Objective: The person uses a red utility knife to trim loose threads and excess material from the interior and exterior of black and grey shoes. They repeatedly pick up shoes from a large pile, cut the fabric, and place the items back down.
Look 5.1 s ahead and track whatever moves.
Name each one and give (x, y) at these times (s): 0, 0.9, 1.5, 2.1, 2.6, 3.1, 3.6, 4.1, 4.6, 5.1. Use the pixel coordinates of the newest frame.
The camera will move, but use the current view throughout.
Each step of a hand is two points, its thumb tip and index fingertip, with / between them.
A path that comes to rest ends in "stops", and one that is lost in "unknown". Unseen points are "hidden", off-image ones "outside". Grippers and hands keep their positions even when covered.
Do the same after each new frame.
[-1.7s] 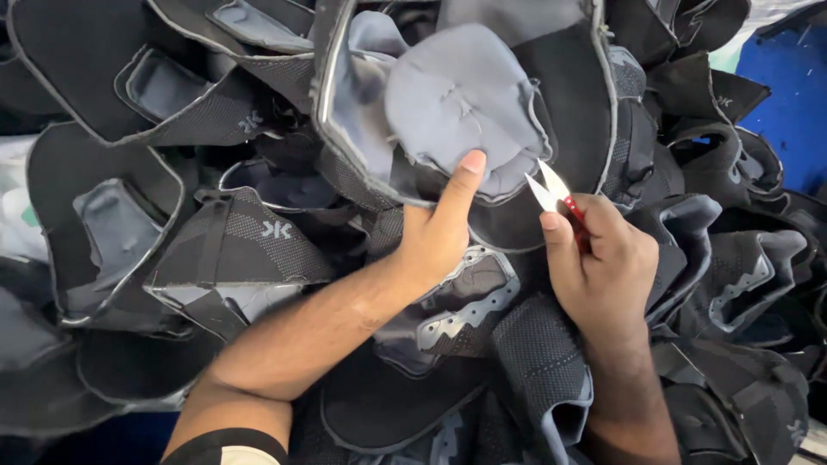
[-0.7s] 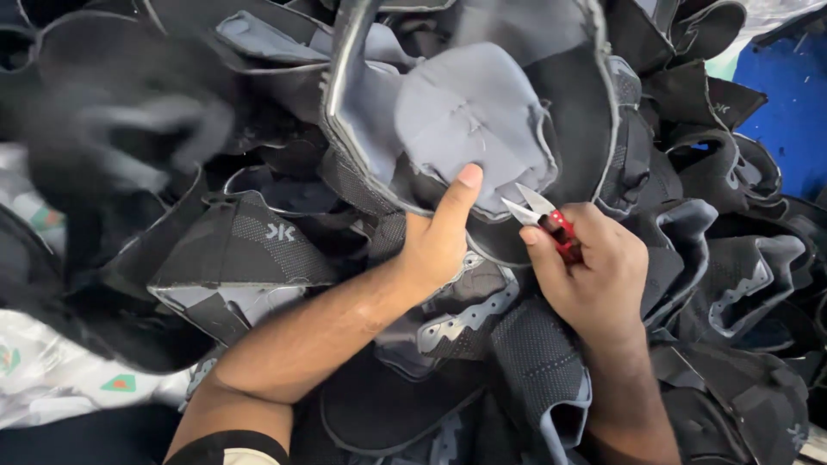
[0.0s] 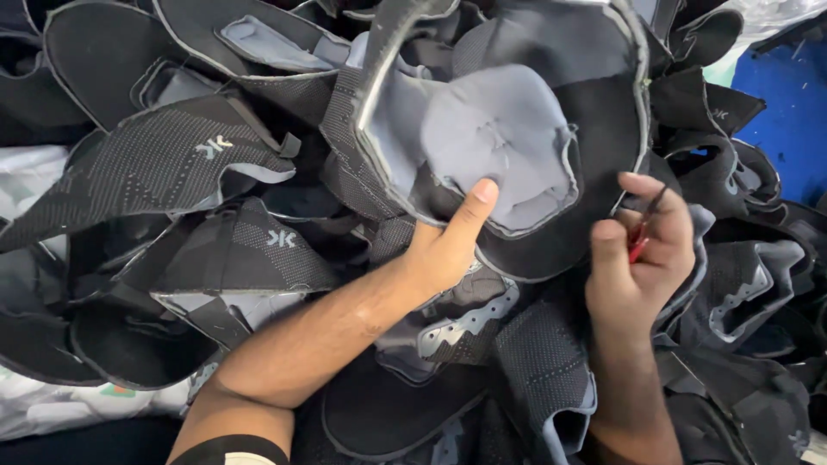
red thread snips: (642, 232) (609, 236) (599, 238) (589, 240) (554, 234) (590, 244) (581, 241) (573, 238) (564, 235) (718, 255)
black and grey shoe upper: (491, 136) (545, 119) (576, 143) (512, 143) (538, 136) (540, 135) (576, 171) (579, 194) (557, 135) (526, 152)
left hand: (492, 186)/(495, 142) (518, 208)/(526, 171) (538, 251)/(548, 233) (472, 163)/(488, 140) (488, 185)/(507, 183) (494, 205)/(500, 186) (506, 246)/(517, 232) (517, 253)/(524, 218) (502, 213)/(514, 199) (488, 188)/(499, 148)
right hand: (599, 225)/(628, 193) (572, 222)/(586, 225) (600, 241)/(614, 254) (576, 239)/(590, 229) (526, 239)/(562, 240) (560, 242)/(586, 245) (555, 245)/(597, 202) (544, 264)/(586, 223) (538, 239)/(572, 242) (687, 255)/(682, 242)

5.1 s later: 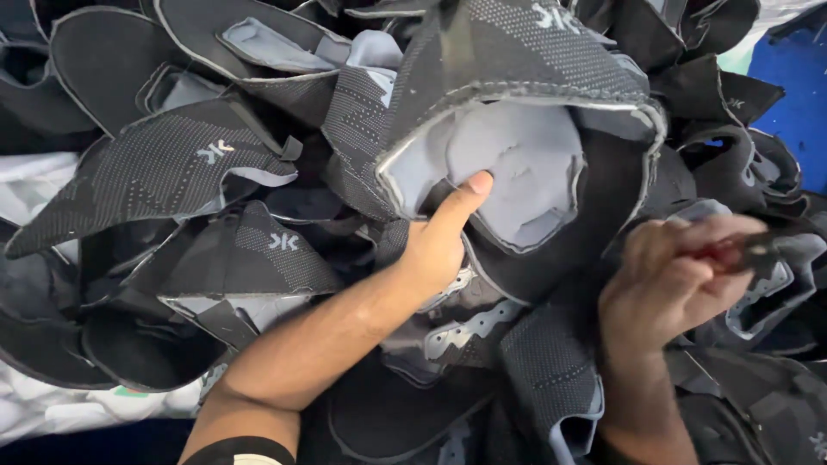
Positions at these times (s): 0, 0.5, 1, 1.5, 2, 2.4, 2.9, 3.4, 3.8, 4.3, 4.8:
red thread snips: (730, 252) (680, 256) (662, 237) (642, 227) (594, 210) (582, 217) (606, 213) (591, 212) (692, 211) hidden hidden
black and grey shoe upper: (523, 149) (585, 132) (577, 131) (556, 145) (447, 118) (446, 120) (429, 122) (467, 125) (477, 123) (529, 198) (587, 192)
left hand: (484, 188)/(495, 145) (501, 222)/(505, 160) (493, 232)/(510, 168) (496, 244)/(531, 150) (466, 205)/(452, 99) (479, 206)/(452, 108) (476, 204)/(447, 103) (488, 212)/(472, 115) (491, 215)/(482, 113) (479, 248)/(513, 226) (416, 192)/(459, 176)
right hand: (696, 253)/(690, 239) (641, 225)/(654, 244) (621, 215)/(630, 253) (608, 211)/(606, 239) (591, 218)/(588, 231) (565, 220)/(582, 227) (597, 225)/(600, 227) (600, 227)/(597, 236) (706, 231)/(658, 237) (714, 233)/(681, 226) (766, 250)/(707, 267)

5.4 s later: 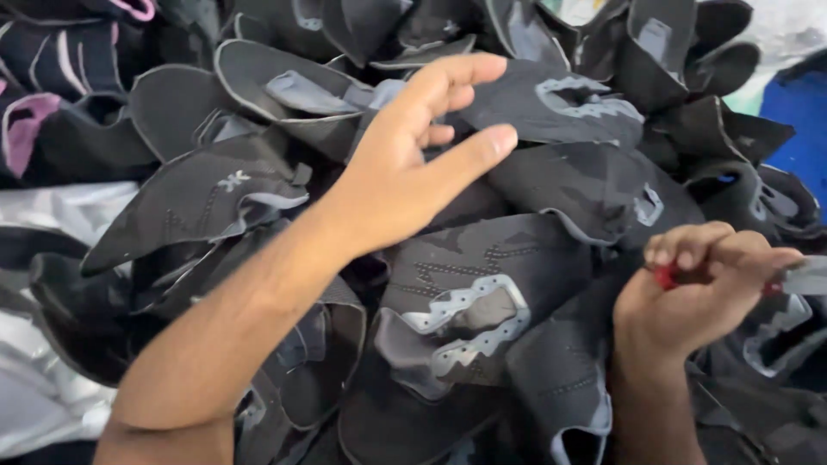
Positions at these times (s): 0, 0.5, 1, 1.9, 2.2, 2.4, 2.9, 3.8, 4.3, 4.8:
red thread snips: (737, 275) (729, 239) (722, 211) (749, 264) outside hidden hidden outside (695, 182) (700, 180)
black and grey shoe upper: (549, 106) (561, 122) (557, 141) outside (565, 134) (543, 67) (650, 178) stops
black and grey shoe upper: (594, 194) (594, 194) (594, 194) (728, 162) (805, 145) (665, 145) outside (689, 54) (668, 44) (529, 31)
left hand: (499, 148)/(493, 65) (470, 147)/(501, 84) (462, 191)/(485, 149) outside/(504, 402) unknown
right hand: (783, 278)/(705, 282) (735, 215)/(703, 217) (702, 210)/(672, 233) (741, 236)/(693, 256) outside (733, 207)/(710, 223) (780, 211)/(779, 213) outside (688, 187)/(692, 181) (692, 190)/(678, 200)

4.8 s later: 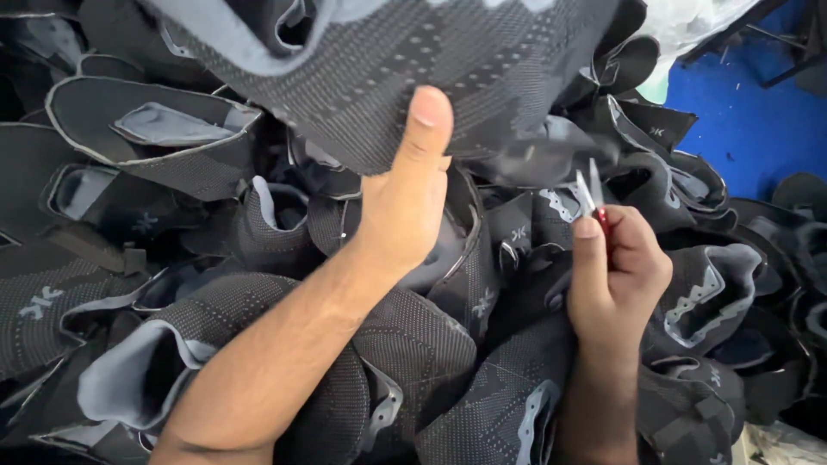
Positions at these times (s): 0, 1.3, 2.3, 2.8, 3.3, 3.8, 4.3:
red thread snips: (596, 207) (742, 261) (627, 233) (601, 245) (591, 252) (588, 268) (584, 258)
black and grey shoe upper: (401, 71) (572, 209) (531, 113) (563, 137) (522, 120) (553, 134) (534, 149)
left hand: (433, 107)/(457, 60) (488, 174)/(541, 155) (480, 197)/(494, 137) (498, 218)/(523, 171) (491, 199)/(505, 160) (495, 225)/(511, 204) (494, 221)/(506, 202)
right hand: (589, 219)/(580, 227) (818, 267)/(636, 153) (638, 245)/(632, 242) (581, 244)/(606, 247) (567, 249)/(597, 259) (561, 262)/(592, 261) (556, 251)/(582, 264)

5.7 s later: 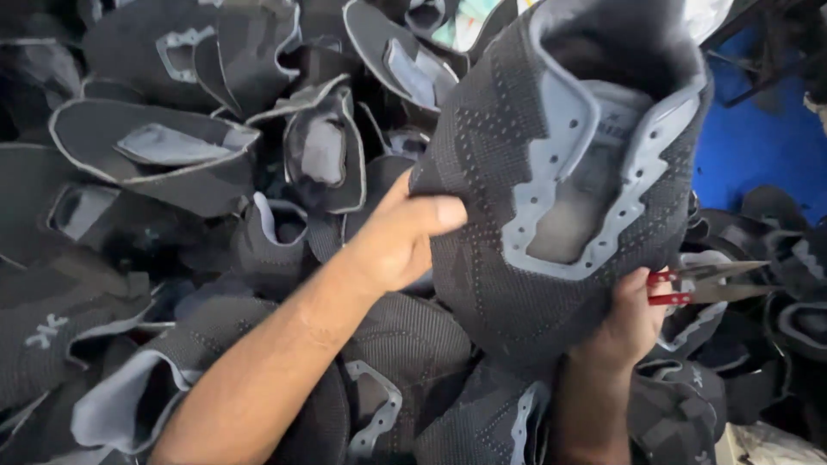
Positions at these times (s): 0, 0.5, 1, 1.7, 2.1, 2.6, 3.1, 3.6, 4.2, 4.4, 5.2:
red thread snips: (691, 285) hidden hidden (637, 256) (624, 262) (620, 250) (623, 261) (604, 247) (610, 250) (614, 245) (626, 269)
black and grey shoe upper: (562, 187) (593, 194) (499, 125) (532, 138) (550, 147) (509, 152) (549, 148) (510, 145) (503, 141) (500, 142) (506, 147)
left hand: (461, 211)/(500, 166) (475, 254)/(523, 248) (478, 192)/(509, 172) (503, 227)/(532, 213) (512, 244)/(538, 224) (489, 214)/(519, 203) (506, 246)/(531, 226) (490, 214)/(521, 203) (491, 206)/(521, 195) (484, 200)/(517, 187) (491, 219)/(518, 201)
right hand: (640, 269)/(640, 224) (641, 256)/(611, 213) (685, 297)/(673, 264) (622, 264)/(628, 261) (615, 259)/(616, 276) (601, 242)/(612, 244) (625, 263)/(626, 264) (586, 243)/(602, 241) (594, 252)/(600, 248) (593, 248)/(597, 247) (628, 277)/(615, 273)

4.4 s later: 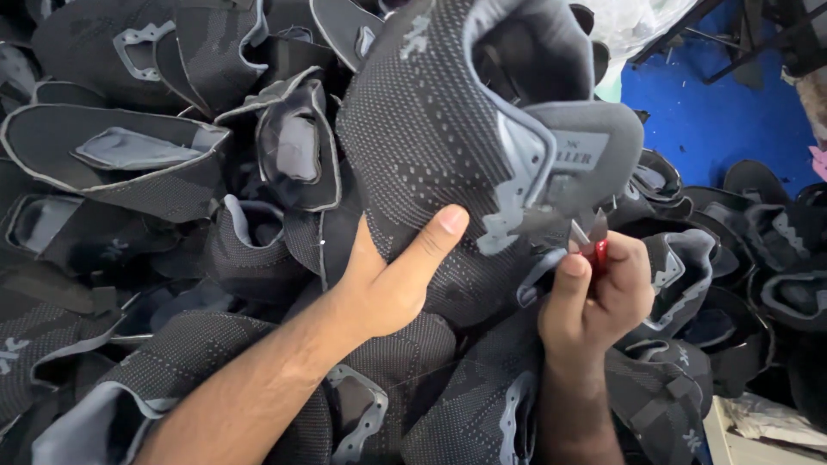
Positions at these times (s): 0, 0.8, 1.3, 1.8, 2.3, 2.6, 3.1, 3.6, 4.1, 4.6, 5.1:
red thread snips: (594, 248) (607, 273) (571, 260) (573, 261) (578, 262) (569, 261) (562, 264) (561, 264) (572, 274) (573, 269) (579, 284)
black and grey shoe upper: (472, 149) (479, 154) (484, 160) (481, 161) (488, 161) (475, 161) (469, 161) (472, 152) (490, 164) (490, 159) (502, 162)
left hand: (458, 212)/(492, 196) (467, 232)/(494, 211) (475, 256)/(501, 231) (473, 262)/(494, 238) (479, 266)/(503, 241) (472, 257)/(497, 236) (470, 257)/(492, 230) (472, 257)/(498, 232) (486, 276)/(515, 247) (481, 272)/(512, 239) (493, 285)/(522, 252)
right hand: (573, 252)/(578, 249) (610, 282)/(596, 275) (550, 259)/(567, 247) (548, 258)/(566, 248) (552, 269)/(568, 254) (548, 261)/(567, 246) (542, 263)/(557, 251) (541, 262)/(559, 253) (552, 276)/(568, 258) (549, 268)/(566, 256) (573, 287)/(576, 282)

